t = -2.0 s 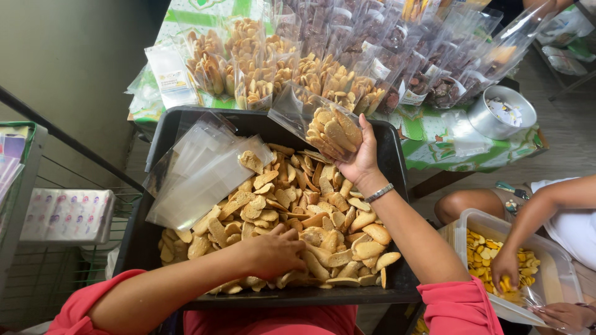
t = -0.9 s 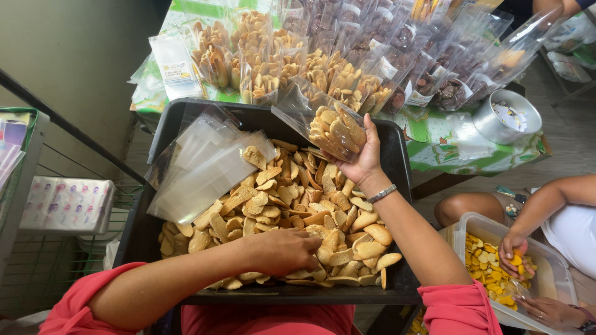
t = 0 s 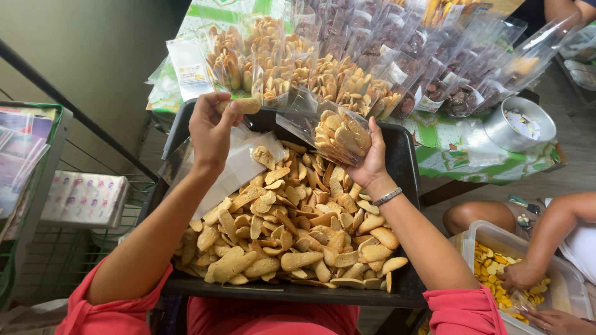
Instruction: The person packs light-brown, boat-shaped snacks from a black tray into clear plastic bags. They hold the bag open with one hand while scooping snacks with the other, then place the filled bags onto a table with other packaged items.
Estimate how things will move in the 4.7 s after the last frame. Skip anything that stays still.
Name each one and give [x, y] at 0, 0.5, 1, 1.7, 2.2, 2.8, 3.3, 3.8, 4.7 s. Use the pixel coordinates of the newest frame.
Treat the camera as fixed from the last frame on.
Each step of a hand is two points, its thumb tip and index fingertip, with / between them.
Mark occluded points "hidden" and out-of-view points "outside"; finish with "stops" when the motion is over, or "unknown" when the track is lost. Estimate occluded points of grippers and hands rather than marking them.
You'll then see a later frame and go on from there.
clear bag full of light-brown snacks: [332, 130] [314, 148] [304, 162] [315, 163] [312, 167] [306, 164] [313, 167] [316, 142] [228, 71]
single boat-shaped snack: [239, 106] [293, 147] [314, 162] [317, 152] [314, 155] hidden hidden hidden hidden
left hand: [235, 103]/[229, 98] [273, 146]/[288, 137] [293, 167]/[290, 169] [286, 162]/[293, 149] [306, 189]/[296, 180] [293, 170]/[294, 166] [292, 172]/[305, 154] [275, 157]/[272, 117] [217, 51]/[210, 61]
right hand: [375, 119]/[341, 119] [353, 125]/[326, 128] [346, 130]/[312, 134] [343, 130]/[314, 147] [342, 130]/[311, 148] [330, 139]/[304, 144] [333, 136]/[304, 144] [347, 130]/[315, 137] [322, 163]/[311, 168]

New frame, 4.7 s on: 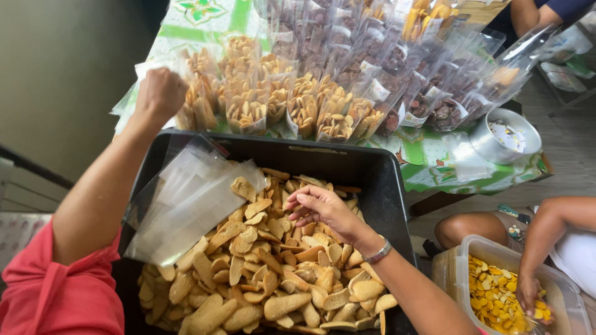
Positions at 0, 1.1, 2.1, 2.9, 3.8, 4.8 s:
clear bag full of light-brown snacks: [194, 102] [204, 94] [186, 106] stops
clear plastic bag with label: hidden hidden [229, 155] [301, 229] [280, 175] [286, 195]
left hand: [182, 79]/[176, 90] [211, 126]/[197, 121] [208, 171]/[201, 165] [280, 212]/[278, 197] [230, 167]/[234, 173] [281, 212]/[279, 211]
right hand: [302, 197]/[291, 201] [295, 197]/[288, 201] [289, 205]/[293, 203] [284, 218]/[281, 210] [305, 187]/[289, 182] [284, 215]/[279, 195]

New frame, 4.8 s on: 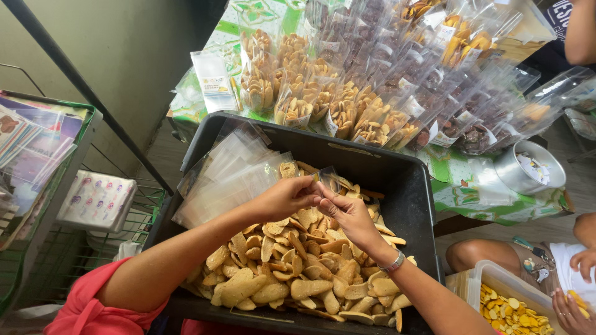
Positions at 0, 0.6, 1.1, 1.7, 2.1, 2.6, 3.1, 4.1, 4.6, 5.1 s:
clear plastic bag with label: [326, 186] [326, 181] [326, 181] [325, 184] [321, 184] [317, 174] [310, 183] [322, 196] [290, 185] [291, 221]
left hand: [320, 199]/[318, 200] [326, 198]/[325, 197] [320, 198]/[319, 198] [309, 197]/[307, 205] [320, 217]/[310, 214] [289, 168]/[286, 168] [312, 213]/[327, 190] [341, 199]/[352, 173] [321, 206]/[326, 181] [323, 242]/[334, 217]
right hand: [322, 203]/[318, 186] [327, 204]/[321, 186] [326, 204]/[318, 187] [320, 212]/[320, 178] [322, 205]/[321, 196] [334, 201]/[328, 198] [319, 214]/[304, 195] [284, 289]/[285, 287] [352, 176]/[344, 165] [339, 191]/[314, 179]

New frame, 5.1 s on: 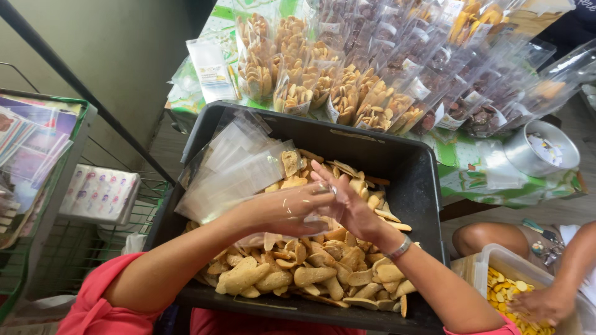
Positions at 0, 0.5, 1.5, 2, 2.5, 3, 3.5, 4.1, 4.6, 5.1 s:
clear plastic bag with label: [293, 210] [292, 208] [311, 192] [310, 202] [308, 189] [407, 119] [400, 122] [387, 121] [386, 117] [384, 116]
left hand: [327, 231]/[338, 206] [319, 213]/[332, 203] [327, 214]/[350, 193] [322, 210]/[350, 189] [298, 189]/[348, 187] [320, 179]/[335, 171] [380, 188]/[380, 184] [388, 206]/[388, 193] [386, 207]/[382, 199] [380, 203]/[377, 199]
right hand: [342, 179]/[317, 167] [336, 171]/[313, 176] [355, 166]/[326, 154] [349, 167]/[327, 163] [358, 162]/[331, 161] [448, 134]/[428, 122] [444, 138]/[421, 124] [438, 134]/[415, 122] [436, 134]/[414, 123] [433, 135]/[412, 124]

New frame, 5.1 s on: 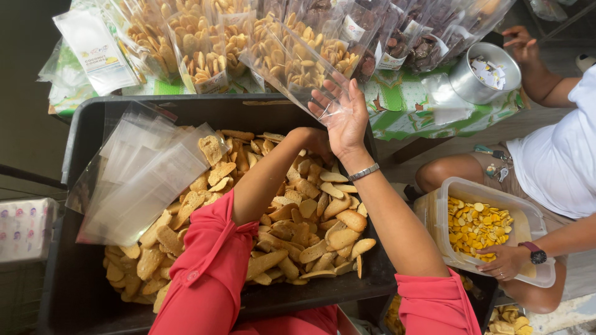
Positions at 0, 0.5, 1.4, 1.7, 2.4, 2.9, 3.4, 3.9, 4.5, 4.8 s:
clear plastic bag with label: [301, 73] [307, 77] [307, 73] [309, 73] [280, 84] [279, 87] [281, 92] [277, 95] [271, 94] [272, 92]
handful of boat-shaped snacks: hidden hidden hidden hidden hidden hidden hidden [260, 198] [274, 226] [274, 165]
left hand: [329, 165]/[326, 161] [303, 189]/[319, 178] [314, 196]/[343, 176] [322, 199]/[340, 175] [249, 192]/[248, 170] [254, 214]/[241, 199] [258, 215]/[261, 194] [256, 213]/[257, 194] [272, 240]/[278, 218] [272, 185]/[273, 167]
right hand: [357, 84]/[335, 75] [360, 83]/[338, 74] [364, 83]/[343, 72] [364, 83]/[343, 73] [335, 84]/[315, 78] [335, 87]/[315, 79] [333, 88]/[314, 82] [332, 90]/[311, 83] stops

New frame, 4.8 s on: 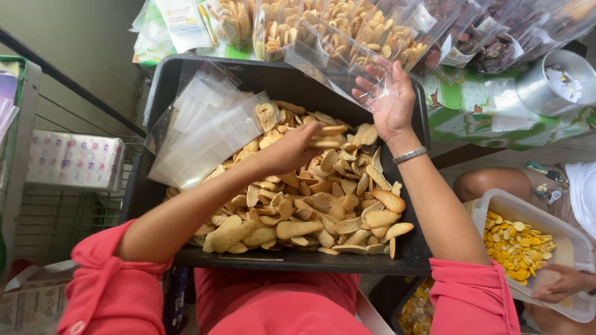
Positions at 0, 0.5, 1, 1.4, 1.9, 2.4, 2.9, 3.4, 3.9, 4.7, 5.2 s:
clear plastic bag with label: [341, 65] [340, 69] [339, 66] [339, 65] [332, 74] [311, 110] [304, 120] [292, 138] [295, 126] [348, 74] [367, 65]
handful of boat-shaped snacks: [328, 137] [332, 163] [316, 160] [305, 147] [228, 38] [289, 115] [293, 124] [313, 132] [305, 135] [359, 82] [376, 77]
left hand: [324, 155]/[326, 139] [323, 180]/[342, 153] [316, 173]/[325, 147] [299, 158]/[312, 138] [230, 54]/[230, 34] [286, 130]/[297, 99] [285, 138]/[300, 110] [314, 150]/[321, 119] [295, 147]/[301, 126] [319, 136]/[315, 126] [380, 150]/[371, 124]
right hand: [401, 66]/[378, 61] [400, 67]/[378, 61] [398, 65]/[376, 61] [399, 63]/[376, 59] [389, 67]/[363, 64] [362, 72]/[329, 76] [346, 89]/[313, 92] [341, 100]/[310, 101] [348, 90]/[310, 94] [423, 63]/[384, 52] [438, 63]/[401, 52]

